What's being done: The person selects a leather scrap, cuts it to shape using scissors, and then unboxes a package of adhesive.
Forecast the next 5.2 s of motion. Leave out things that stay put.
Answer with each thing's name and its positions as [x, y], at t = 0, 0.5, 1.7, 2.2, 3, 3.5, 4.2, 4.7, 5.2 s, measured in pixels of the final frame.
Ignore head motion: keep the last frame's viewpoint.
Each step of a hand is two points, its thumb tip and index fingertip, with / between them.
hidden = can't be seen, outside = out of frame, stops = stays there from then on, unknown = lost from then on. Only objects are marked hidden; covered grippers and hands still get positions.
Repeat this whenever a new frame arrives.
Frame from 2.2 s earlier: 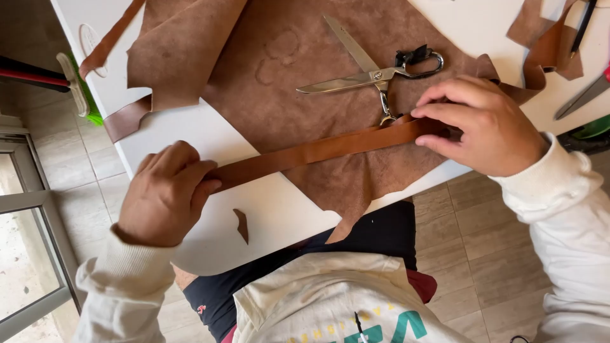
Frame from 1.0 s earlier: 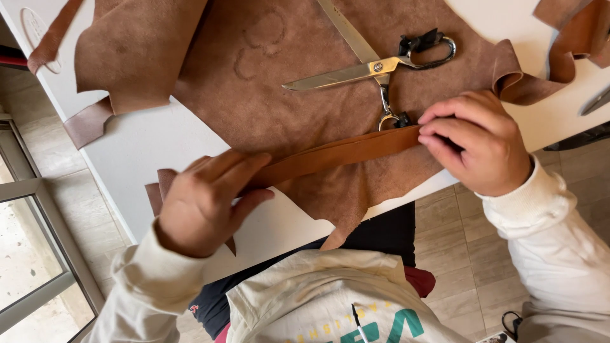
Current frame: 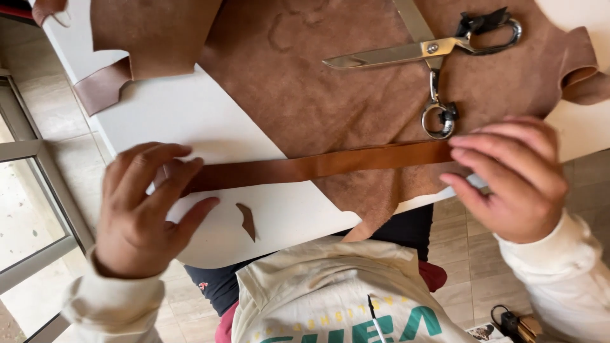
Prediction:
brown leather strap with flared ends: [329, 165] [356, 154] [306, 166] [301, 169] [347, 162] [347, 162] [347, 165] [298, 164] [333, 163]
brown leather strap with flared ends: [329, 155] hidden hidden hidden hidden hidden [344, 154] [296, 154] hidden
left hand: [217, 190]/[195, 162] [344, 161]/[338, 165] [196, 184]/[186, 173] [183, 205]/[162, 173] [179, 193]/[177, 191] [198, 186]/[193, 174] [172, 199]/[162, 194] [206, 242]/[179, 211] [183, 216]/[179, 205]
right hand: [437, 171]/[457, 154] [397, 155]/[399, 157] [394, 153]/[396, 154] [415, 166]/[417, 152] [493, 161]/[502, 150] [505, 155]/[514, 131] [501, 164]/[493, 161] unknown

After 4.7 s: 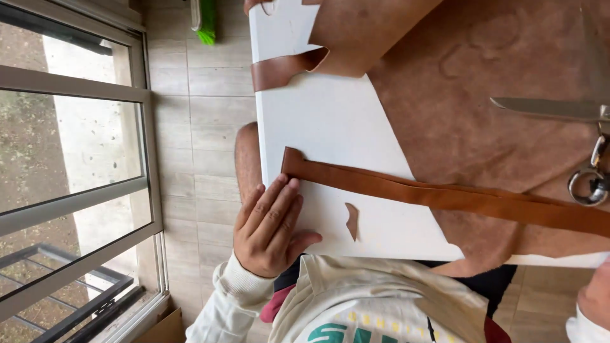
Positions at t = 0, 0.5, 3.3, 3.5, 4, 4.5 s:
brown leather strap with flared ends: [448, 199] [459, 204] [442, 207] [445, 207] [451, 211] [451, 208]
brown leather strap with flared ends: [448, 190] hidden [443, 196] [447, 197] [454, 201] [455, 198]
left hand: [319, 236]/[301, 200] [304, 206]/[303, 195] [298, 239]/[283, 202] [298, 238]/[282, 198] [279, 228]/[263, 198] unknown

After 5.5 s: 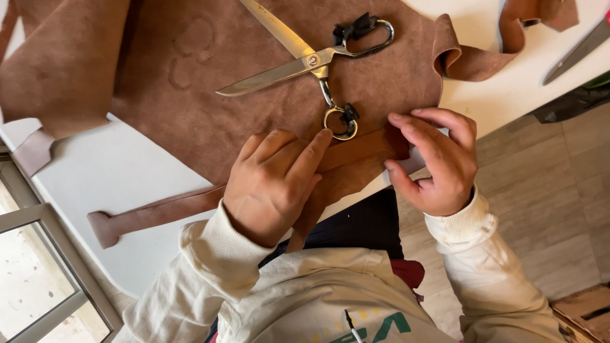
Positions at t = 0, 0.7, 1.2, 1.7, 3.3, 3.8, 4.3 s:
brown leather strap with flared ends: [338, 155] [334, 157] [334, 157] [333, 158] [250, 187] [253, 185] [263, 181]
left hand: [317, 159]/[325, 131] [320, 163]/[316, 163] [316, 163]/[314, 166] [317, 166]/[316, 161] [77, 249]/[47, 240] [118, 237]/[69, 217] [111, 227]/[90, 207]
right hand: [389, 154]/[400, 123] [406, 164]/[402, 159] [407, 166]/[402, 160] [408, 172]/[410, 159] unknown

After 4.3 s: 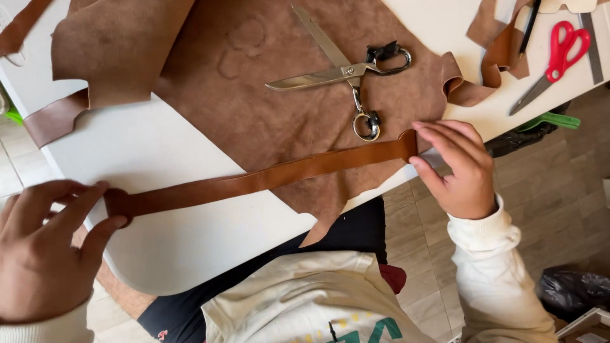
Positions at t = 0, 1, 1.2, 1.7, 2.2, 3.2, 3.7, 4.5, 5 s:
brown leather strap with flared ends: [281, 174] [289, 139] [294, 135] [299, 131] [308, 144] [312, 143] [291, 174] [195, 190] [192, 199]
left hand: [117, 209]/[100, 183] [92, 200]/[78, 200] [80, 205]/[63, 202] [69, 218]/[75, 212] [120, 218]/[119, 202] [127, 226]/[128, 213] [108, 232]/[105, 219] [406, 170]/[398, 174] [404, 172]/[400, 180]
right hand: [411, 152]/[418, 130] [421, 126]/[428, 110] [430, 119]/[441, 98] [444, 112]/[452, 91] [434, 119]/[445, 99] [437, 119]/[445, 101] [428, 157]/[439, 137] [410, 165]/[419, 137] [419, 162]/[426, 152]

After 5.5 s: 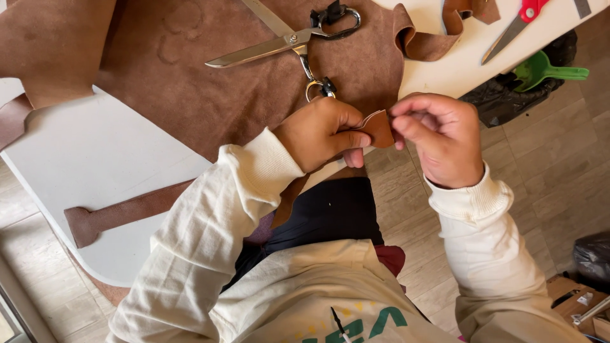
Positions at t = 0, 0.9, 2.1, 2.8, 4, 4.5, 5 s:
brown leather strap with flared ends: [167, 198] [161, 200] [160, 201] [161, 201] [257, 157] [248, 158] [248, 158]
brown leather strap with flared ends: [372, 115] [374, 112] [370, 109] [369, 110] [48, 61] outside outside
left hand: [369, 144]/[365, 156] [370, 148]/[368, 153] [371, 140]/[369, 153] [368, 130]/[363, 142] outside outside outside/[57, 339]
right hand: [394, 120]/[394, 113] [386, 136]/[392, 129] [386, 134]/[386, 134] [382, 137]/[389, 125] [369, 67]/[369, 58] [416, 91]/[415, 85] [295, 235]/[291, 222]

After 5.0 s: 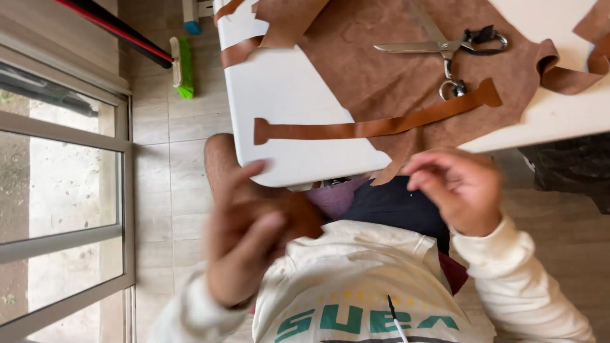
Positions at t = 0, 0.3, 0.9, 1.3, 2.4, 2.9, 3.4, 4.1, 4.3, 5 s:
brown leather strap with flared ends: [291, 217] [351, 217] [348, 193] [345, 209] [248, 212] [234, 194] [229, 198] [236, 190] [236, 195] [238, 195]
large metal tailor scissors: [445, 46] [445, 46] [445, 46] [445, 46] [445, 46] [454, 41] [466, 24] [342, 198] [310, 210] [315, 216]
left hand: [264, 219]/[253, 169] [330, 203]/[334, 162] [343, 204]/[346, 222] [331, 226]/[323, 209] [245, 216]/[238, 190] [250, 205]/[216, 167] [253, 205]/[220, 168] [262, 191]/[219, 161] [263, 186]/[216, 163] [266, 190]/[220, 167]
right hand: [415, 174]/[412, 166] [355, 210]/[344, 194] [391, 176]/[378, 167] [368, 185]/[363, 186] [401, 101]/[405, 90] [465, 84]/[469, 31] [476, 61]/[476, 28] [341, 232]/[335, 200] [311, 242]/[306, 216] [318, 237]/[310, 225]

